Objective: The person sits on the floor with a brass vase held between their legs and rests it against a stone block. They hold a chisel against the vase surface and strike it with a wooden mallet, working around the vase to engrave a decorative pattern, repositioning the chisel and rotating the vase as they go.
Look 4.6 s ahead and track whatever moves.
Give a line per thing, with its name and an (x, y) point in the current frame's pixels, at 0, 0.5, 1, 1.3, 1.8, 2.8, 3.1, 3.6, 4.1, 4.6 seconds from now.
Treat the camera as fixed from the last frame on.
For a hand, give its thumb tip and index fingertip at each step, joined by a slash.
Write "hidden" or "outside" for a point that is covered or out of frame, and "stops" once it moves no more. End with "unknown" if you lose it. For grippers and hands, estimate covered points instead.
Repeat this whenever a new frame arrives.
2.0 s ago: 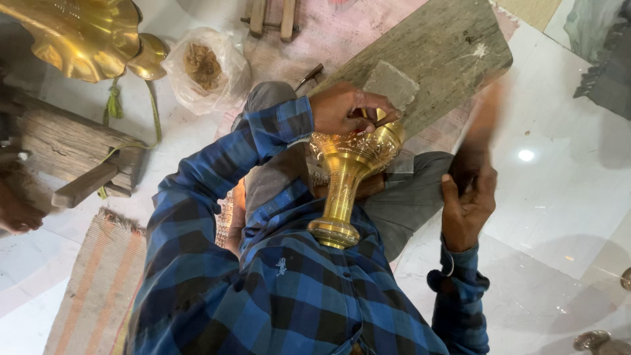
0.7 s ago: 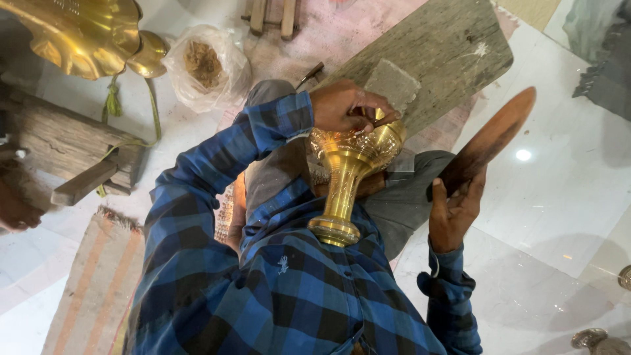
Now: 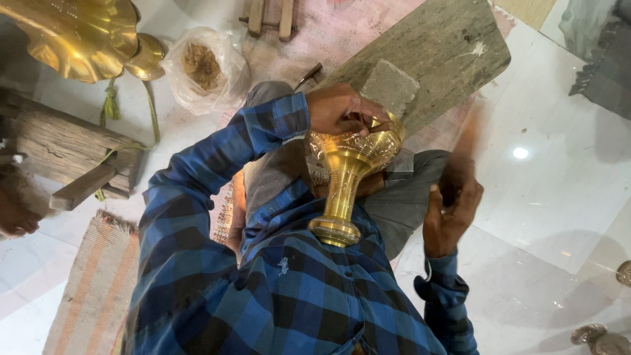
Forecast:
engraved brass vase: (347, 170) (347, 170) (347, 170) (347, 170) (347, 170) (347, 170) (347, 170) (348, 164) (355, 157) (355, 159)
wooden stick mallet: (463, 153) (456, 151) (446, 156) (468, 159) (461, 169) (426, 165) (450, 175) (387, 194) (386, 190) (380, 196)
small metal chisel: (380, 126) (379, 126) (377, 126) (374, 127) (368, 131) (363, 137) (360, 139) (303, 158) (344, 180) (354, 179)
left hand: (366, 134)/(394, 120) (364, 135)/(390, 120) (364, 136)/(388, 120) (360, 135)/(387, 118) (354, 135)/(382, 123) (354, 140)/(375, 131) (349, 140)/(371, 133) (314, 157)/(310, 141) (345, 181)/(344, 162) (360, 180)/(357, 158)
right hand: (439, 188)/(470, 164) (438, 191)/(469, 166) (436, 191)/(464, 164) (434, 190)/(475, 172) (433, 192)/(461, 177) (423, 194)/(446, 175) (424, 195)/(449, 183) (359, 226)/(367, 216) (360, 243)/(364, 213) (356, 246)/(360, 211)

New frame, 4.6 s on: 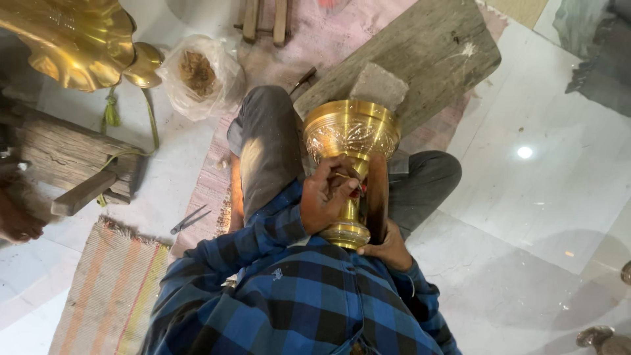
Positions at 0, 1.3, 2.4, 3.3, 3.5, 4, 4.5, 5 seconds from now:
wooden stick mallet: (377, 197) (445, 178) (416, 170) (443, 183) (432, 172) (424, 170) (413, 167) (406, 164)
small metal chisel: (349, 181) (388, 145) (387, 147) (385, 144) (385, 143) (384, 144) (380, 146) (376, 145)
left hand: (355, 182)/(353, 160) (372, 146)/(401, 140) (369, 144)/(397, 141) (367, 144)/(400, 141) (369, 144)/(398, 137) (368, 141)/(399, 139) (365, 146)/(392, 144) (363, 145)/(390, 139)
right hand: (354, 248)/(358, 213) (413, 190)/(424, 191) (408, 190)/(418, 192) (410, 189)/(420, 193) (407, 186)/(419, 188) (404, 186)/(420, 185) (403, 188)/(416, 189) (398, 187)/(413, 191)

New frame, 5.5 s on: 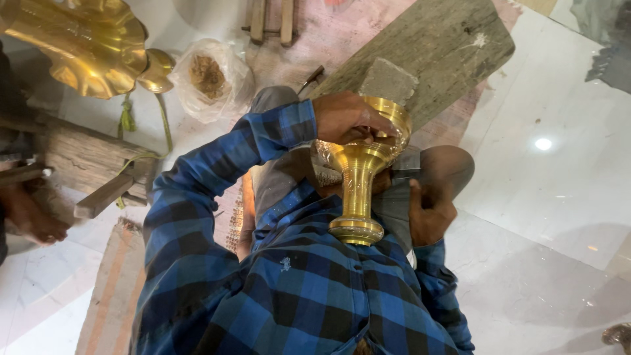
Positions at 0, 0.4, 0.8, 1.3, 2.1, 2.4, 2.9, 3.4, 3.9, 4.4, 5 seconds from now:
wooden stick mallet: (442, 177) (446, 170) (447, 176) (499, 184) (408, 152) (417, 150) (407, 149) (425, 146) (423, 149) (434, 141) (475, 118)
small metal chisel: (381, 140) (379, 139) (375, 139) (367, 138) (368, 139) (370, 138) (364, 136) (343, 105) (396, 103) stops
left hand: (365, 144)/(392, 135) (366, 139)/(395, 130) (362, 137)/(390, 132) (354, 142)/(382, 131) (359, 145)/(382, 134) (356, 141)/(383, 130) (357, 139)/(373, 132) (351, 109)/(365, 80) (394, 118)/(419, 98) (395, 121)/(423, 101) (392, 124)/(421, 106)
right hand: (411, 181)/(428, 184) (423, 178)/(437, 177) (422, 181)/(436, 179) (437, 175)/(447, 179) (420, 180)/(436, 173) (426, 180)/(438, 171) (428, 178)/(439, 172) (418, 178)/(437, 173) (411, 184)/(433, 163) (436, 172)/(454, 162) (444, 150)/(460, 148)

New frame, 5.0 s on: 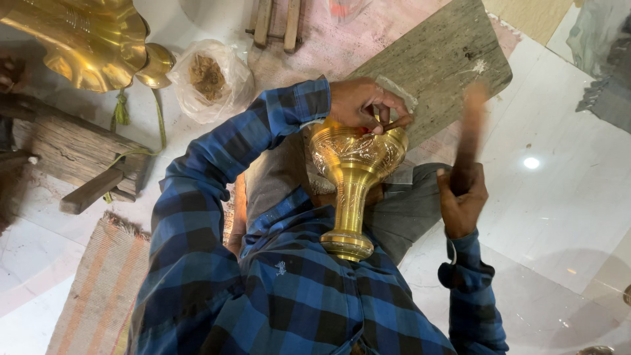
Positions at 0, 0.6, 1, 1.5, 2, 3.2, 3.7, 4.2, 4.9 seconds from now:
wooden stick mallet: (469, 140) (434, 142) (503, 142) (509, 137) (512, 124) (432, 128) (432, 127) (480, 103) (462, 94)
small metal chisel: (395, 123) (396, 129) (397, 128) (395, 125) (393, 120) (389, 122) (388, 119) (383, 117) (375, 113)
left hand: (389, 140)/(419, 124) (389, 141)/(417, 128) (388, 138)/(416, 126) (389, 140)/(418, 122) (384, 135)/(412, 110) (381, 138)/(406, 117) (380, 130)/(405, 113) (377, 128)/(405, 98) (371, 126)/(395, 95)
right hand: (438, 168)/(454, 168) (434, 167)/(450, 165) (440, 165)/(455, 157) (444, 163)/(456, 166) (447, 156)/(458, 159) (444, 153)/(455, 144) (445, 154)/(458, 150) (447, 148)/(460, 144) (444, 136)/(458, 130)

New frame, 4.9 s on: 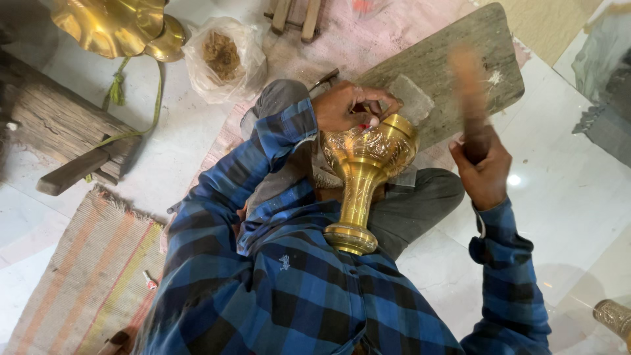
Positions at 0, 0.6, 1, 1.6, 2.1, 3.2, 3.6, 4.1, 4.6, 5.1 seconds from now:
wooden stick mallet: (471, 104) (501, 81) (431, 110) (460, 88) (425, 93) (448, 73) (401, 104) (397, 106) (432, 86) (439, 58)
small metal chisel: (386, 112) (382, 112) (382, 113) (373, 112) (367, 113) (359, 117) (355, 118) stops
left hand: (381, 125)/(407, 97) (379, 124)/(403, 99) (376, 125)/(403, 104) (374, 123)/(391, 95) (370, 123)/(385, 95) (363, 124)/(376, 98) (362, 126)/(375, 103) (363, 126)/(371, 112) (360, 125)/(368, 99) (357, 127)/(364, 103)
right hand: (449, 143)/(464, 139) (452, 139)/(467, 129) (452, 142)/(464, 134) (451, 133)/(462, 125) (449, 132)/(464, 119) (445, 126)/(457, 115) (449, 130)/(457, 110) (446, 130)/(452, 114) (447, 129)/(451, 109) (440, 115)/(453, 100)

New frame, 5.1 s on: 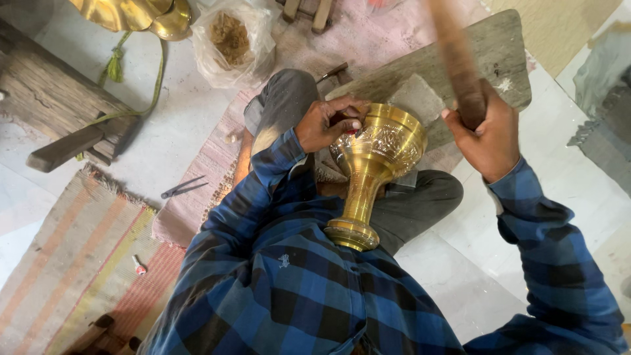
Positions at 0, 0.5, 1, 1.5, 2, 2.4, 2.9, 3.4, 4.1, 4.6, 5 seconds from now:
engraved brass vase: (370, 168) (370, 168) (370, 168) (370, 168) (370, 168) (370, 168) (366, 169) (358, 176) (342, 189) (344, 187) (350, 181)
wooden stick mallet: (457, 59) (414, 75) (394, 99) (392, 103) (469, 73) (478, 170) (447, 207) (418, 242) stops
small metal chisel: (357, 116) (352, 120) (349, 120) (346, 121) (333, 125) (307, 87) hidden hidden hidden hidden hidden
grey stone block: (418, 100) (418, 100) (418, 100) (418, 100) (418, 100) (418, 100) (418, 100) (418, 100) (355, 90) (354, 90) (391, 109)
left hand: (362, 123)/(371, 99) (360, 126)/(368, 102) (357, 126)/(364, 103) (356, 127)/(362, 103) (343, 128)/(344, 105) (304, 66)/(308, 65) (405, 102)/(391, 96) (379, 110)/(391, 99) (353, 129)/(365, 111) (369, 125)/(376, 113) (378, 122)/(385, 110)
right hand: (447, 118)/(461, 103) (445, 118)/(456, 99) (444, 126)/(452, 106) (452, 134)/(450, 110) (445, 126)/(462, 121) (453, 175)/(456, 188) (425, 204)/(440, 210) (407, 76)/(460, 70) (351, 98)/(357, 35) (361, 112)/(340, 47) (420, 119)/(444, 98)

